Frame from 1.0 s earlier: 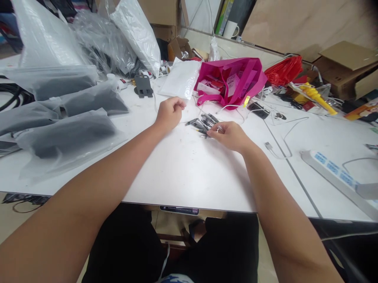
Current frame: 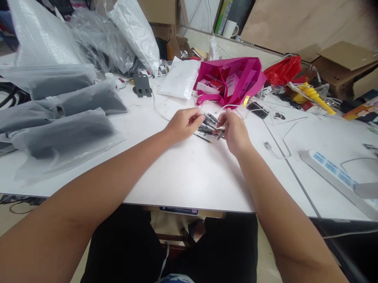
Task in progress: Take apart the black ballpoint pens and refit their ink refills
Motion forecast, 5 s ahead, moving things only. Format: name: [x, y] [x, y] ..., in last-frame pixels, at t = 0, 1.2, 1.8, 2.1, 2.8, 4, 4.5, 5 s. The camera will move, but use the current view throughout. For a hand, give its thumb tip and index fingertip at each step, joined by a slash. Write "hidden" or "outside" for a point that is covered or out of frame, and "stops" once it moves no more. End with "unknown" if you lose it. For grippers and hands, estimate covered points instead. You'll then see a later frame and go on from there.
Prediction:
black ballpoint pen: [222, 131] [208, 131] [210, 132] [209, 131] [205, 132] [203, 130] [203, 130] hidden
left hand: [203, 117]/[198, 124] [187, 106]/[186, 106] [189, 108]/[190, 110] [193, 111]/[195, 114] [197, 115]/[199, 119] [194, 110]/[195, 114] [196, 107]/[199, 111] [186, 101]/[188, 107]
right hand: [227, 103]/[221, 120] [213, 124]/[213, 128] [221, 126]/[217, 127] [224, 136]/[219, 134] [215, 137]/[210, 138] [213, 127]/[214, 127] [225, 110]/[228, 122] [206, 133]/[218, 137]

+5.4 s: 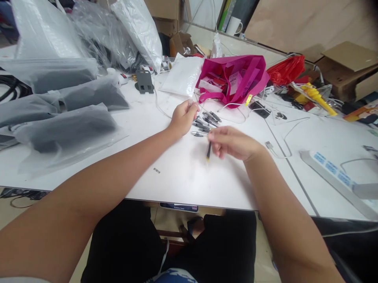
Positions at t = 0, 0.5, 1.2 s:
black ink refill with yellow end: [209, 149] [157, 174] [144, 217]
left hand: [197, 103]/[198, 111] [189, 97]/[191, 105] [177, 88]/[178, 99]
right hand: [206, 138]/[213, 141] [155, 161]/[169, 163] [152, 201]/[150, 201]

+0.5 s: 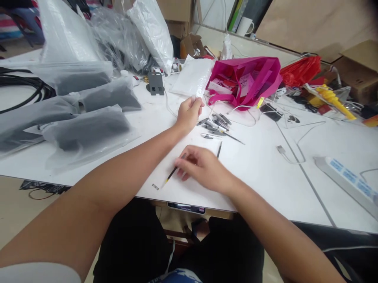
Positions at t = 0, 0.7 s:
black ink refill with yellow end: [170, 175] [152, 215]
left hand: [201, 99]/[202, 107] [189, 90]/[189, 101]
right hand: [169, 162]/[181, 164] [161, 200]/[158, 200]

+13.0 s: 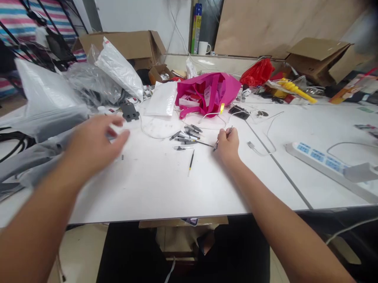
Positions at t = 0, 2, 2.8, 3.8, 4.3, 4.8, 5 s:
clear and black pen barrel: [222, 139] [205, 135] [200, 135] [195, 129] stops
right hand: [222, 130]/[226, 133] [198, 124]/[204, 129] [194, 123]/[202, 129] [204, 114]/[207, 130] [203, 126]/[202, 130] [195, 120]/[199, 131] [192, 118]/[198, 130]

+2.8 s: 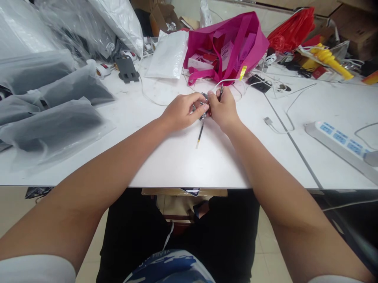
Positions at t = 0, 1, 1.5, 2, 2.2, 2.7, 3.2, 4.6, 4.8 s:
clear and black pen barrel: [211, 102] [206, 95] [207, 96] [206, 94] [205, 95] [207, 96] [205, 96] [209, 99] [208, 99]
left hand: [206, 108]/[205, 107] [198, 101]/[202, 100] [197, 100]/[202, 102] [199, 99]/[202, 104] [205, 104]/[205, 107] [212, 102]/[208, 107] [213, 103]/[209, 108] [233, 253]/[229, 239] [184, 195]/[183, 191]
right hand: [207, 86]/[213, 96] [221, 73]/[221, 97] [216, 92]/[215, 96] [209, 81]/[211, 97] [207, 75]/[211, 95] [207, 75]/[211, 94] [207, 79]/[207, 94] [220, 78]/[211, 90] [220, 78]/[211, 89]

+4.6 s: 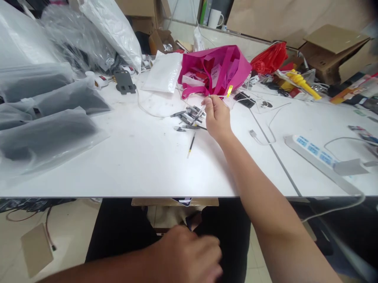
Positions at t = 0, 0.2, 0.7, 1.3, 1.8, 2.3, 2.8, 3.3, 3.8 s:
left hand: [221, 263]/[218, 250] [175, 206]/[175, 202] [158, 195]/[158, 188] [200, 109]/[191, 113] [196, 114]/[177, 120] [191, 115]/[175, 122] [193, 120]/[195, 115] [210, 175]/[218, 170] [169, 200]/[163, 201]

